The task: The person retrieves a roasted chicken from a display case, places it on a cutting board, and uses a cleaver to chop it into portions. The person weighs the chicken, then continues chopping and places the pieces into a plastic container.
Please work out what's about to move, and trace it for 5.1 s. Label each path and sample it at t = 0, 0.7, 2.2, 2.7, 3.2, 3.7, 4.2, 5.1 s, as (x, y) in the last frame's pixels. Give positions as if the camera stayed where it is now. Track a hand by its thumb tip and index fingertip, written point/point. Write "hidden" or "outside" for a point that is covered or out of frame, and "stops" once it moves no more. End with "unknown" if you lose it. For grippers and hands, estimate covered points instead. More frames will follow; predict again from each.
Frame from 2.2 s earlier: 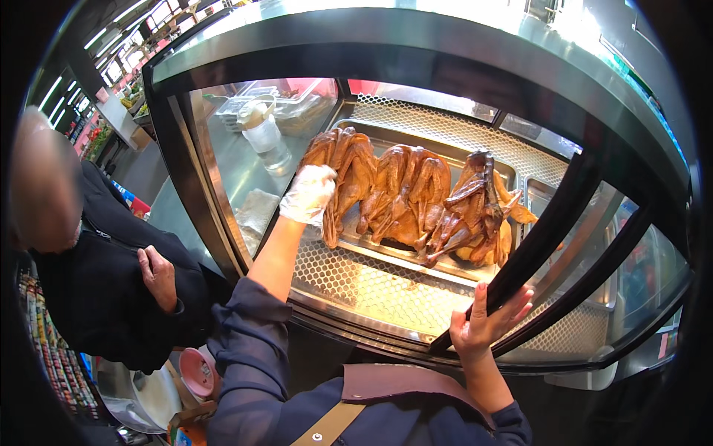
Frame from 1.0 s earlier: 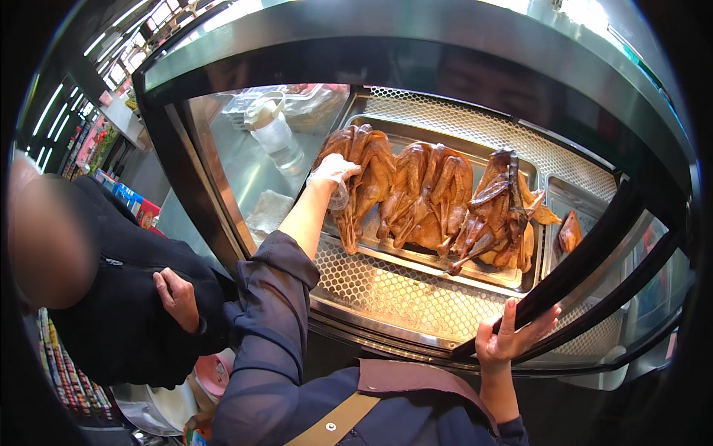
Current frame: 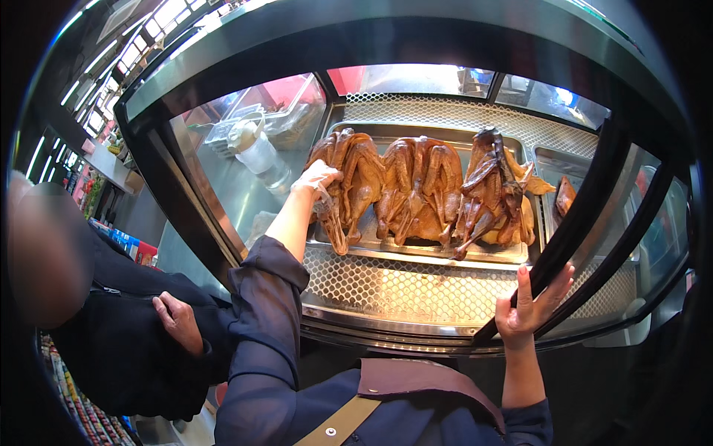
roasted chicken with neck: (345, 178) (338, 172) (236, 437) (226, 425) (201, 434) (205, 432) stops
steel cleaver: hidden hidden (180, 415) (180, 415) (180, 415) (180, 415) (166, 409) (163, 414)
black-framed sliding glass door: (607, 245) (602, 240) (371, 192) (329, 219) hidden hidden hidden hidden
left hand: (337, 183)/(338, 180) (330, 150)/(325, 142) (239, 441)/outside (223, 430)/(226, 439) (200, 436)/(206, 443) (205, 435)/(213, 443) (200, 427)/(209, 433) (208, 429)/(216, 438)
right hand: (514, 296)/(518, 269) (511, 290)/(540, 272) (288, 261)/(298, 261) (296, 232)/(303, 225) (194, 377)/(197, 375) (188, 402)/(183, 396) (172, 394)/(173, 393) (175, 402)/(174, 397)

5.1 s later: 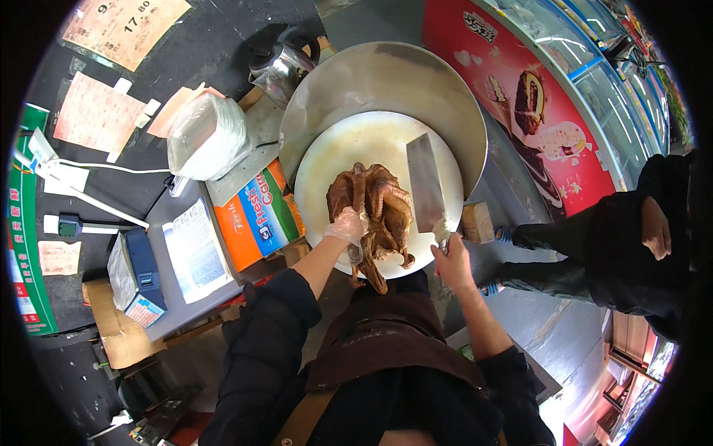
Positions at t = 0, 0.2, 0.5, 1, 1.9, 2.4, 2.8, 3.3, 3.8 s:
steel cleaver: (428, 192) (399, 202) (382, 204) (373, 204) (369, 175) (377, 190) (376, 181) (364, 180) (364, 180)
left hand: (366, 219)/(348, 210) (367, 220)/(348, 217) (364, 217)/(357, 221) (361, 214)/(347, 217) (354, 214)/(351, 196) (371, 237)/(371, 228) (376, 241)/(378, 236) (374, 249)/(374, 248) (374, 245)/(374, 246)
right hand: (433, 247)/(442, 248) (405, 257)/(415, 260) (387, 261)/(399, 257) (376, 267)/(390, 259) (376, 232)/(386, 229) (392, 244)/(402, 234) (398, 233)/(410, 232) (383, 225)/(396, 223) (384, 226)/(396, 222)

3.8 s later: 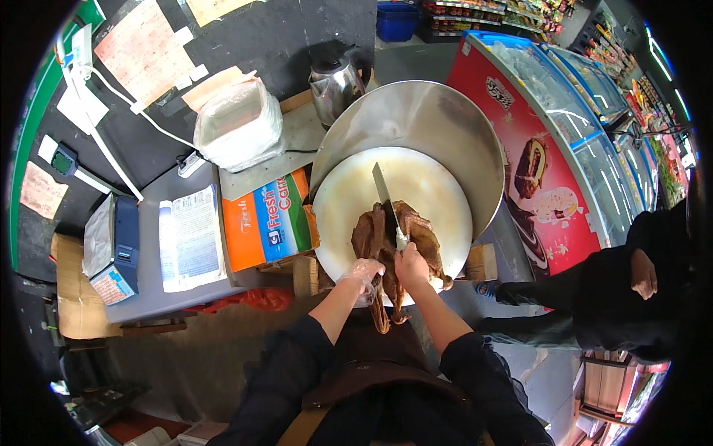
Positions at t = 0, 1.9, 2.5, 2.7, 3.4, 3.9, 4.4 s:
roasted chicken with neck: (388, 243) (387, 230) (391, 237) (391, 236) (391, 239) (398, 226) (395, 236)
steel cleaver: (388, 205) (416, 258) (415, 260) (409, 257) (401, 256) (405, 261) (407, 265)
left hand: (381, 271)/(380, 274) (396, 256)/(404, 249) (383, 264)/(394, 260) (385, 267)/(394, 263) (385, 265)/(393, 262) (403, 230)/(403, 228) (416, 242)/(396, 247)
right hand: (396, 253)/(408, 252) (429, 301)/(436, 298) (426, 302)/(432, 302) (426, 301)/(431, 301) (416, 295)/(419, 295) (416, 301)/(418, 297) (418, 301)/(423, 293)

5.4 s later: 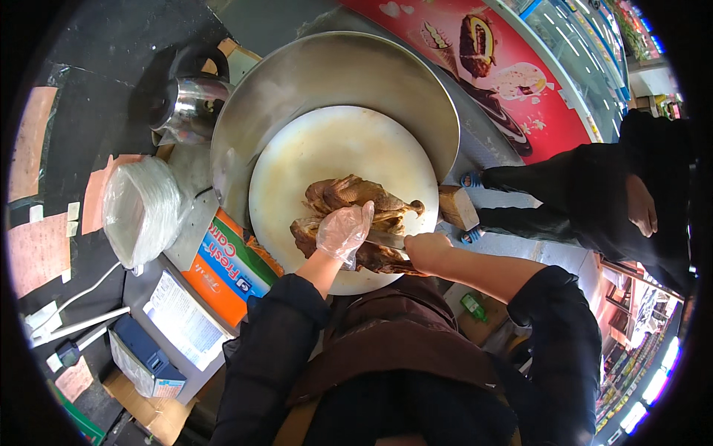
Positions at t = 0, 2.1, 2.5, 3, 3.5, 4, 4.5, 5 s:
roasted chicken with neck: (351, 225) (345, 227) (331, 245) (335, 243) (327, 254) (330, 251) (334, 246) (331, 251)
steel cleaver: (382, 239) (393, 237) (359, 244) (381, 255) (365, 257) (340, 227) stops
left hand: (370, 206)/(358, 226) (389, 200)/(373, 216) (340, 254)/(321, 247) (328, 228)/(330, 234) (321, 243)/(320, 247) (331, 248)/(327, 250) (336, 241)/(334, 244) (337, 249)/(328, 249)
right hand: (419, 258)/(415, 250) (411, 254)/(412, 242) (384, 284)/(389, 272) (424, 298)/(424, 296) (398, 283)/(400, 276) (373, 258)/(377, 249) (387, 255)/(386, 249) (387, 252)/(387, 247)

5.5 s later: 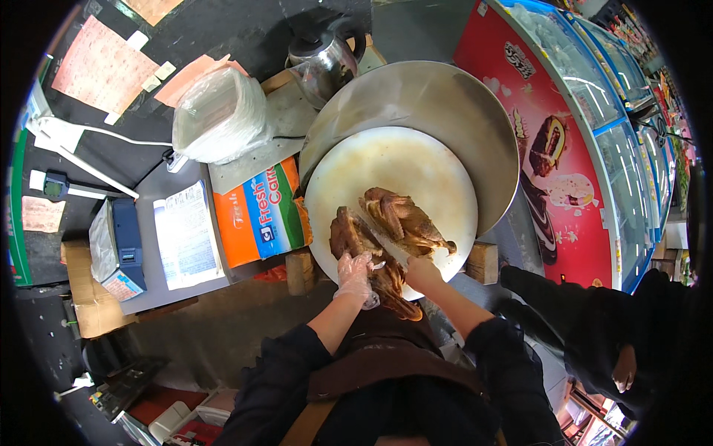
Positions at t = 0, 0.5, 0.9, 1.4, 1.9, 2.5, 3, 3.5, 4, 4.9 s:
roasted chicken with neck: (360, 251) (362, 249) (352, 249) (338, 243) (330, 242) (320, 220) (439, 300) outside outside outside
steel cleaver: (385, 242) (432, 205) (432, 222) (431, 188) (370, 233) (433, 190) (431, 189) stops
left hand: (368, 256)/(348, 251) (376, 236)/(374, 245) (354, 248)/(344, 247) (344, 247)/(333, 240) (337, 246)/(324, 239) (318, 218)/(308, 203) (443, 307)/(451, 278) outside unknown
right hand: (409, 268)/(409, 263) (460, 232)/(461, 232) (450, 249)/(452, 251) (433, 213)/(442, 211) (383, 261)/(391, 251) (432, 215)/(440, 212) (426, 376)/(430, 370) outside outside outside

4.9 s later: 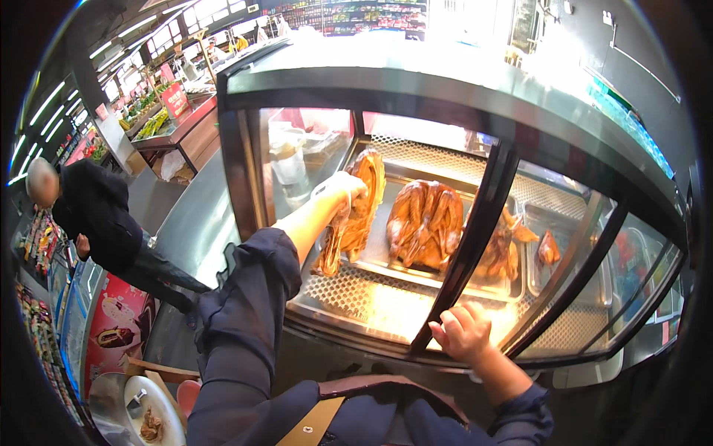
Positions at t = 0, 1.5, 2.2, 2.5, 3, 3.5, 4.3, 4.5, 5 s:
roasted chicken half without neck: (150, 426) (150, 426) (150, 426) (150, 426) (179, 411) outside hidden hidden hidden
black-framed sliding glass door: (529, 256) (415, 202) (212, 182) (212, 182) (212, 182) (212, 182) (212, 182) (212, 182) hidden
left hand: (368, 192)/(356, 196) (220, 378)/(223, 378) (207, 424)/(209, 424) (191, 417)/(195, 420) (203, 417)/(204, 420) outside outside unknown
right hand: (431, 323)/(445, 319) (376, 199)/(381, 198) (199, 304)/(207, 305) (190, 358)/(193, 353) (195, 352)/(199, 349) (162, 430)/(162, 425) outside outside outside

